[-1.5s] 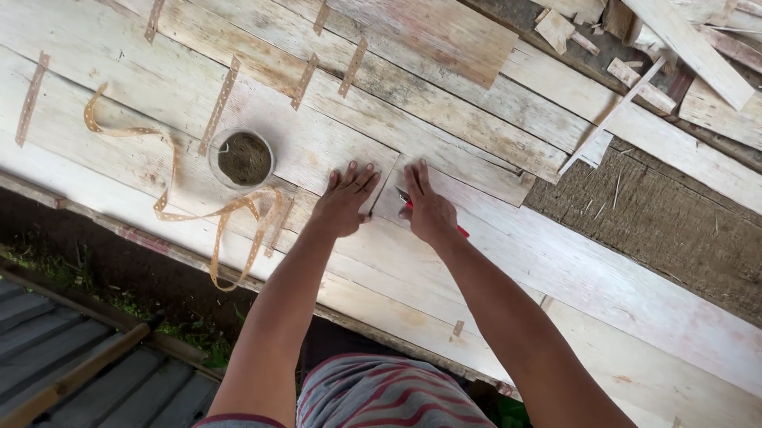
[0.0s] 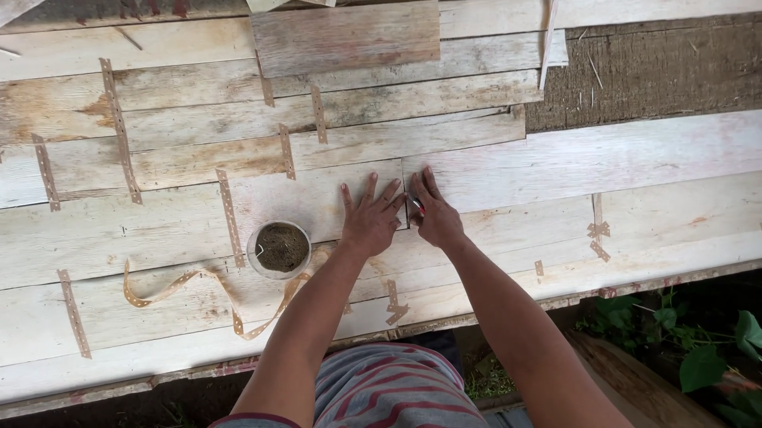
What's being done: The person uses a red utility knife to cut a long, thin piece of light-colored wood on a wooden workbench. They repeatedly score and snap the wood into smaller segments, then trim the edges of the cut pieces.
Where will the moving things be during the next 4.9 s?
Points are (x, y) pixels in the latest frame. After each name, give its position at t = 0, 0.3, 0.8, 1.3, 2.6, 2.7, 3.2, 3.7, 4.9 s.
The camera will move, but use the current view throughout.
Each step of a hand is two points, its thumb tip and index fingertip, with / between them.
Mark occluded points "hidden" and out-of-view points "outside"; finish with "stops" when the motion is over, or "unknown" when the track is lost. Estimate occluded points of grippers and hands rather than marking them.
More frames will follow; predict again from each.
red utility knife: (418, 207) (419, 204) (420, 204) (448, 207) outside outside (455, 251) (446, 286) (437, 273)
thin light wood strip: hidden hidden hidden hidden hidden outside (420, 195) (415, 252) (411, 255)
left hand: (397, 221)/(404, 193) (399, 221)/(405, 193) (400, 222)/(405, 191) (410, 222)/(412, 170) (410, 49)/(401, 19) (421, 51)/(408, 30) (424, 206)/(425, 203) (414, 247)/(415, 242) (407, 243)/(409, 240)
right hand: (412, 224)/(414, 176) (411, 223)/(415, 174) (410, 224)/(414, 173) (426, 217)/(419, 175) outside outside (432, 240)/(434, 233) (425, 277)/(422, 267) (411, 263)/(414, 256)

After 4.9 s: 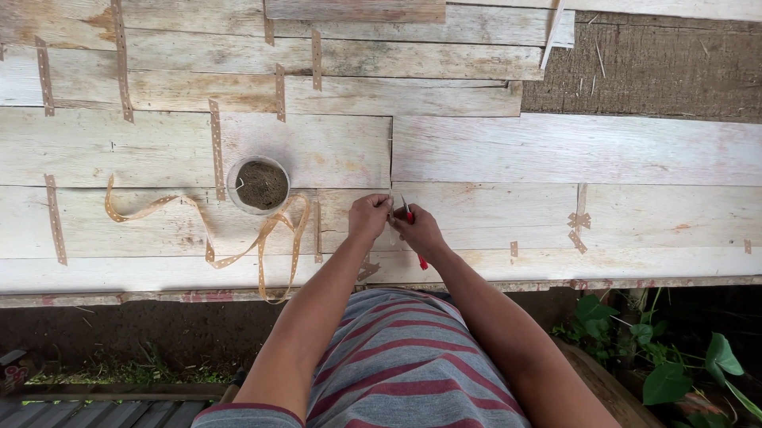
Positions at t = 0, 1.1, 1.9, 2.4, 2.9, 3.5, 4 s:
red utility knife: (414, 234) (409, 232) (414, 225) (411, 225) (409, 228) (409, 222) (409, 219)
thin light wood strip: (392, 214) (388, 204) (390, 200) (390, 200) (391, 204) (390, 191) (390, 188)
right hand: (390, 220)/(395, 216) (390, 215)/(392, 213) (391, 206)/(397, 208) (390, 206)/(394, 205) (391, 206)/(392, 205) (389, 204)/(389, 203) (389, 201)/(389, 199)

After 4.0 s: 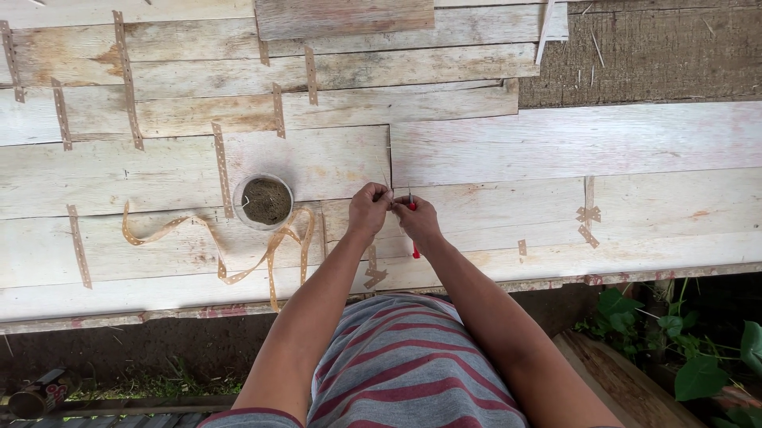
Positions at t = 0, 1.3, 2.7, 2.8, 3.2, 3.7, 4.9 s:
red utility knife: (413, 224) (544, 161) (616, 82) (615, 81) (604, 84) (603, 93) (603, 82)
thin light wood strip: (392, 194) (503, 149) (629, 51) (629, 51) (625, 53) (621, 56) (616, 59)
left hand: (390, 193)/(390, 194) (486, 139)/(461, 121) (602, 62)/(610, 60) (602, 63)/(611, 60) (596, 67)/(610, 61) (595, 72)/(607, 64) (591, 71)/(599, 68)
right hand: (391, 207)/(392, 205) (521, 158)/(518, 155) (616, 79)/(618, 83) (613, 80)/(615, 84) (602, 90)/(606, 84) (604, 102)/(604, 94) (600, 88)/(603, 84)

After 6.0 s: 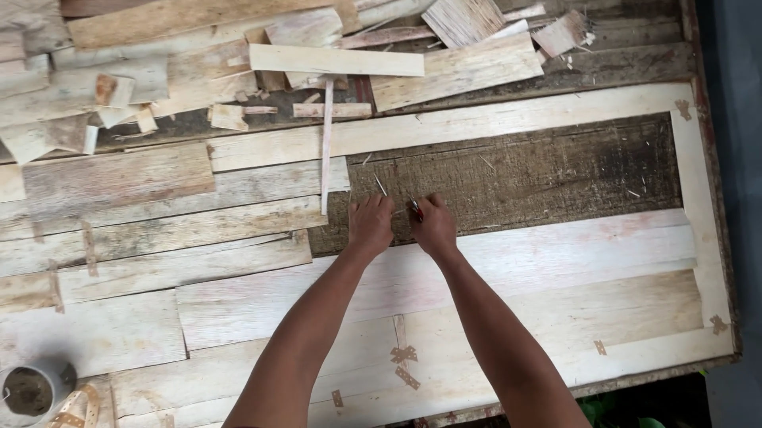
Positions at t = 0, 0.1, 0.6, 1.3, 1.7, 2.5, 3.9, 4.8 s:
red utility knife: (418, 213) (411, 217) (338, 279) (206, 406) (197, 394) (174, 425) (174, 399) (204, 386)
thin light wood strip: (398, 212) (391, 218) (323, 274) (187, 408) (186, 384) (157, 404) (156, 392) (182, 381)
left hand: (389, 212)/(390, 212) (382, 220)/(383, 217) (318, 282)/(322, 280) (183, 413)/(186, 410) (159, 403)/(165, 402) (154, 414)/(155, 416) (146, 402)/(161, 383) (165, 398)/(177, 384)
right hand: (412, 211)/(411, 205) (404, 215)/(405, 212) (333, 276)/(333, 270) (199, 407)/(201, 402) (189, 399)/(198, 390) (158, 394)/(164, 392) (156, 395)/(167, 367) (210, 344)/(217, 328)

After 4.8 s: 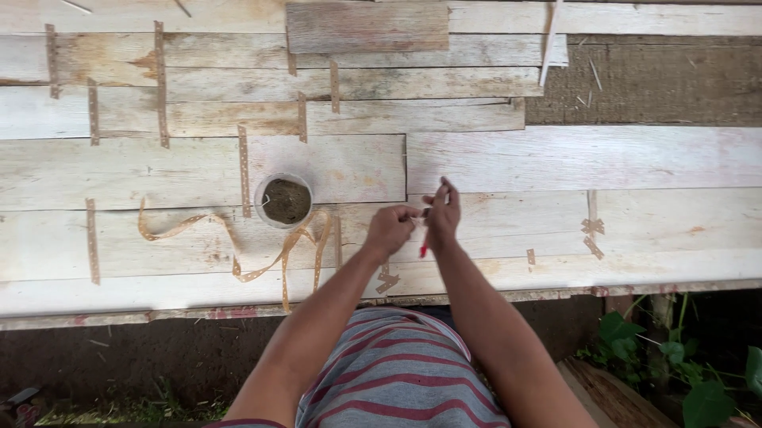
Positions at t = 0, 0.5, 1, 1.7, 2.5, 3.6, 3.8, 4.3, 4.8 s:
red utility knife: (429, 231) (434, 215) (437, 204) (433, 204) (432, 193) (426, 202) (433, 210) (423, 202) (426, 202)
thin light wood strip: (418, 219) (410, 185) (417, 171) (411, 174) (412, 169) stops
left hand: (415, 225)/(422, 216) (407, 187)/(407, 185) (407, 171)/(417, 153) (404, 179)/(416, 160) (413, 181)/(416, 163) (412, 187)/(416, 162) stops
right hand: (446, 188)/(443, 180) (409, 200)/(413, 195) (419, 193)/(421, 189) (412, 194)/(415, 192) (419, 196)/(422, 193) (416, 200)/(418, 206) stops

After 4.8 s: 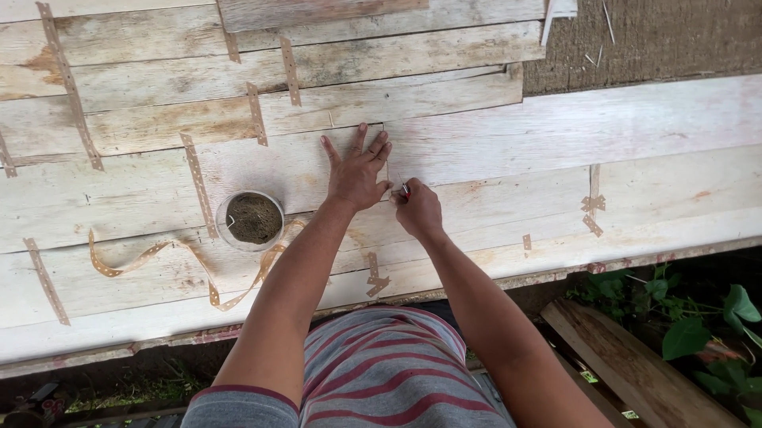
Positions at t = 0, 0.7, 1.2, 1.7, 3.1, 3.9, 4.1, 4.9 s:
red utility knife: (407, 196) (415, 208) (417, 207) (412, 197) (403, 213) (402, 214) (402, 213) (398, 220)
left hand: (390, 183)/(391, 145) (390, 181)/(394, 145) (390, 186)/(394, 146) (388, 194)/(393, 147) (390, 193)/(389, 168) stops

